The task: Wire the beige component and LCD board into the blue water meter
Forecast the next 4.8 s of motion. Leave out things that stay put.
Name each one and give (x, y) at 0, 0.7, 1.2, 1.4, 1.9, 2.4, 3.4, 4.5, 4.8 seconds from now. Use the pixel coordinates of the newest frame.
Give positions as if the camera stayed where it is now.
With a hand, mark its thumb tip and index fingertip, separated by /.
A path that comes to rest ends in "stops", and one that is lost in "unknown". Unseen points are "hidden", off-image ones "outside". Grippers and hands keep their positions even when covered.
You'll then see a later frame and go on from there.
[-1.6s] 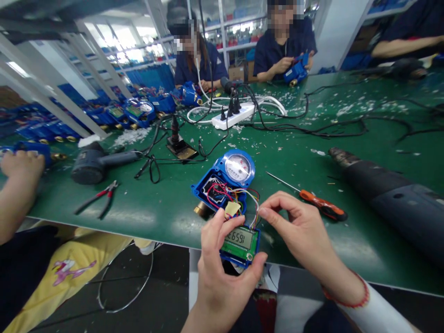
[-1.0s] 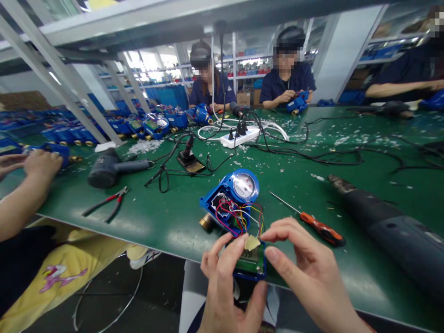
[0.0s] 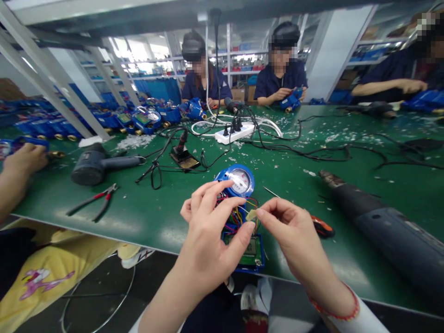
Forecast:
small beige wired component: (252, 216) (253, 214) (250, 214) (248, 212) (245, 212) (245, 213) (243, 212) (249, 215) (249, 216)
left hand: (245, 221)/(247, 205) (244, 210)/(250, 212) (240, 209)/(245, 216) (239, 206)/(243, 216) (239, 207)/(242, 216) (239, 210)/(248, 201) (233, 203)/(244, 209) (218, 232)/(218, 225) (230, 236)/(228, 219)
right hand: (254, 210)/(259, 220) (256, 209)/(261, 220) (255, 209)/(258, 217) (254, 209)/(253, 213) (252, 214)/(249, 215) (252, 214)/(252, 222) (256, 210)/(249, 217) (265, 222)/(257, 222) (249, 230)/(246, 223)

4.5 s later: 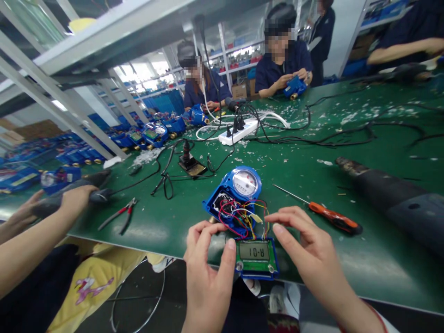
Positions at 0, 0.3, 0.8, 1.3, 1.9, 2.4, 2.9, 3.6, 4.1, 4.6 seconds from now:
green LCD board in blue cover: (255, 256) (258, 256) (256, 257) (254, 258) (252, 254) (252, 254) (254, 255) (241, 254) (242, 254) (246, 255)
left hand: (226, 239)/(226, 231) (241, 241)/(236, 223) (241, 238)/(243, 243) (238, 237)/(231, 229) (226, 226)/(225, 230) (222, 229)/(221, 235) (237, 228)/(241, 220) (222, 231)/(228, 231) (225, 229)/(228, 233) (229, 227)/(231, 231)
right hand: (275, 225)/(266, 225) (259, 234)/(255, 227) (252, 231)/(250, 234) (249, 233)/(250, 242) (251, 228)/(256, 241) (250, 227)/(254, 237) (252, 229)/(250, 236) (265, 265)/(262, 251) (274, 229)/(265, 220) (272, 208)/(269, 221)

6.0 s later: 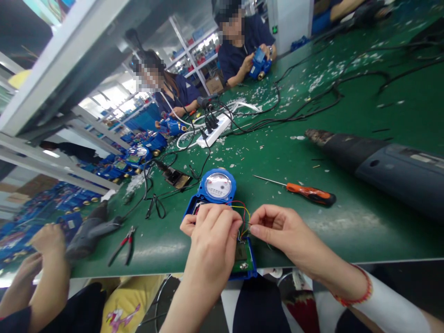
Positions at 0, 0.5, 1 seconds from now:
left hand: (234, 217)/(240, 227) (198, 242)/(196, 233) (233, 258)/(220, 239)
right hand: (246, 228)/(252, 230) (245, 228)/(239, 220) (241, 234)/(245, 238)

